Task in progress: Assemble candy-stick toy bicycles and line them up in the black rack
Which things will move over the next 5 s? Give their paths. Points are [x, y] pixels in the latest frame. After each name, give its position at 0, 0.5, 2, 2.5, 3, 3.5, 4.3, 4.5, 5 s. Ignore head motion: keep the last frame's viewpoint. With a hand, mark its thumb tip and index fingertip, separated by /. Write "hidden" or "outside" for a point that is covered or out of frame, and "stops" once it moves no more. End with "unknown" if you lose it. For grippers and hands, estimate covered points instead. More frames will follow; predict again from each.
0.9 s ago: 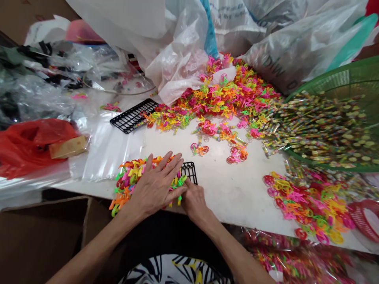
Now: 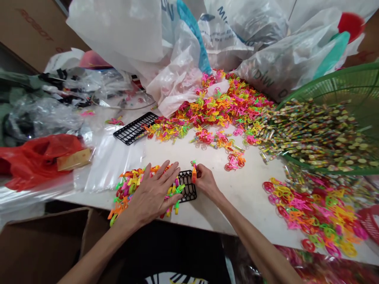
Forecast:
orange toy bicycle: [194, 174] [178, 166] hidden hidden hidden hidden hidden hidden hidden
pink toy bicycle with red wheels: hidden [203, 134] [203, 168] [195, 187] [182, 194] hidden hidden hidden hidden
pink toy bicycle: hidden hidden hidden hidden hidden [220, 140] [184, 176] [188, 175] hidden
left hand: [180, 194]/[181, 171] [180, 193]/[184, 170] [180, 194]/[184, 172] [179, 193]/[185, 172] [186, 187]/[186, 168] [187, 189]/[187, 169] [186, 188]/[187, 164] [187, 189]/[187, 164] [187, 189]/[189, 170]
right hand: [192, 177]/[193, 176] [180, 176]/[177, 177] [198, 175]/[202, 173] [185, 190]/[188, 193] [184, 198]/[180, 197] [213, 152]/[214, 152] [185, 174]/[184, 177] [184, 175]/[184, 178] [209, 147]/[212, 149]

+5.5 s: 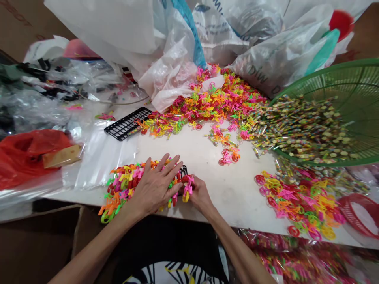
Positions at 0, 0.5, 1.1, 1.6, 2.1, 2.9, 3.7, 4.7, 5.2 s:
pink toy bicycle with yellow and red wheels: [187, 187] [186, 189] [183, 192] [184, 193] [201, 187] [206, 184] [221, 225] [225, 237] [220, 234]
left hand: [181, 181]/[184, 164] [181, 180]/[185, 165] [184, 191]/[192, 176] [183, 189]/[187, 181] [177, 186]/[188, 174] [190, 189]/[198, 175] [221, 218]/[216, 201] [225, 230]/[220, 212] [220, 226]/[217, 213]
right hand: [182, 187]/[186, 189] [182, 191]/[179, 195] [179, 190]/[181, 190] [185, 192]/[181, 192] [201, 185]/[201, 189] [210, 198]/[211, 198] [232, 219]/[227, 215] [230, 224]/[229, 230] [224, 223]/[223, 230]

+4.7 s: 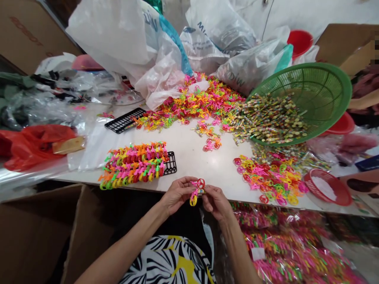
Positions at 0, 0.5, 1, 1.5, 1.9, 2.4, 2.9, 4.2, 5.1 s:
pink toy bicycle with yellow and red wheels: [197, 191] [193, 189] [187, 173] [173, 164] [166, 160] hidden hidden hidden hidden
pink toy bicycle: hidden hidden hidden hidden hidden hidden [179, 140] [191, 141] [171, 149]
left hand: [197, 188]/[197, 180] [195, 186]/[194, 180] [186, 173]/[187, 166] [160, 147]/[166, 142] [167, 159]/[172, 149] [164, 157]/[171, 153] [162, 153]/[166, 141] stops
right hand: [203, 186]/[204, 193] [199, 185]/[199, 193] [192, 180]/[189, 176] [170, 168]/[168, 171] [166, 168]/[163, 168] [198, 130]/[197, 130] [193, 145]/[190, 143] [196, 146]/[196, 148] [176, 145]/[174, 143]

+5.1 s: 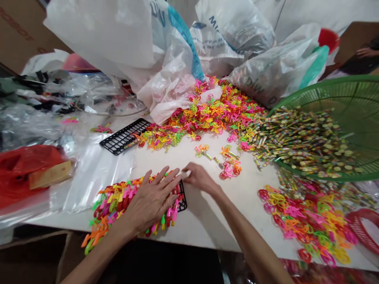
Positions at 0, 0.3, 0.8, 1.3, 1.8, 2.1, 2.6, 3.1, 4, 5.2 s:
orange toy bicycle with yellow wheel: [203, 151] [200, 154] [191, 199] [181, 204] [182, 209] hidden hidden hidden hidden hidden
yellow-green toy bicycle: hidden hidden hidden hidden hidden hidden [205, 152] [205, 167] [177, 173] hidden
pink toy bicycle with green wheel: hidden hidden hidden hidden hidden hidden hidden [205, 147] [205, 147] [185, 200]
left hand: [176, 194]/[184, 176] [176, 193]/[183, 177] [175, 193]/[182, 178] [182, 195]/[189, 182] [181, 197]/[187, 180] [177, 196]/[187, 180] [182, 198]/[186, 180] [181, 197]/[185, 178] [180, 197]/[186, 177] [182, 196]/[188, 179]
right hand: [190, 172]/[186, 169] [210, 160]/[207, 159] [181, 202]/[182, 202] [182, 204]/[178, 200] [215, 147]/[213, 144] [181, 142]/[172, 137] [209, 162]/[210, 159] [216, 175]/[214, 174] [181, 180]/[178, 179] [187, 204]/[183, 204]

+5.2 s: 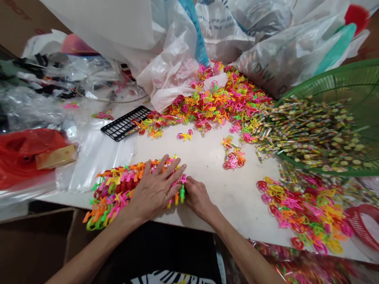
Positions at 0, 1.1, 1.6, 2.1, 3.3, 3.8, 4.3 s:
black rack of toy bicycles: [137, 191] [142, 199] [204, 214] stops
left hand: [179, 183]/[186, 167] [102, 191]/[113, 175] [106, 157]/[101, 151] [68, 127]/[67, 126] unknown
right hand: [185, 191]/[181, 191] [175, 207]/[183, 180] [234, 202]/[239, 185] [226, 217]/[232, 189] [91, 178]/[133, 141] unknown

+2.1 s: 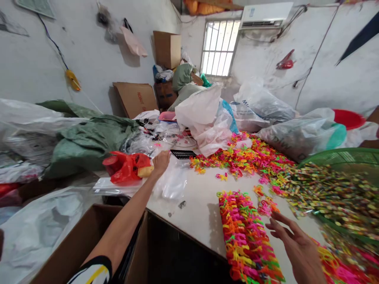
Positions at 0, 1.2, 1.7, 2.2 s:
clear plastic bag: [172, 178] [197, 189] [219, 201] [243, 214]
right hand: [269, 218]/[270, 213] [217, 172]/[218, 166] unknown

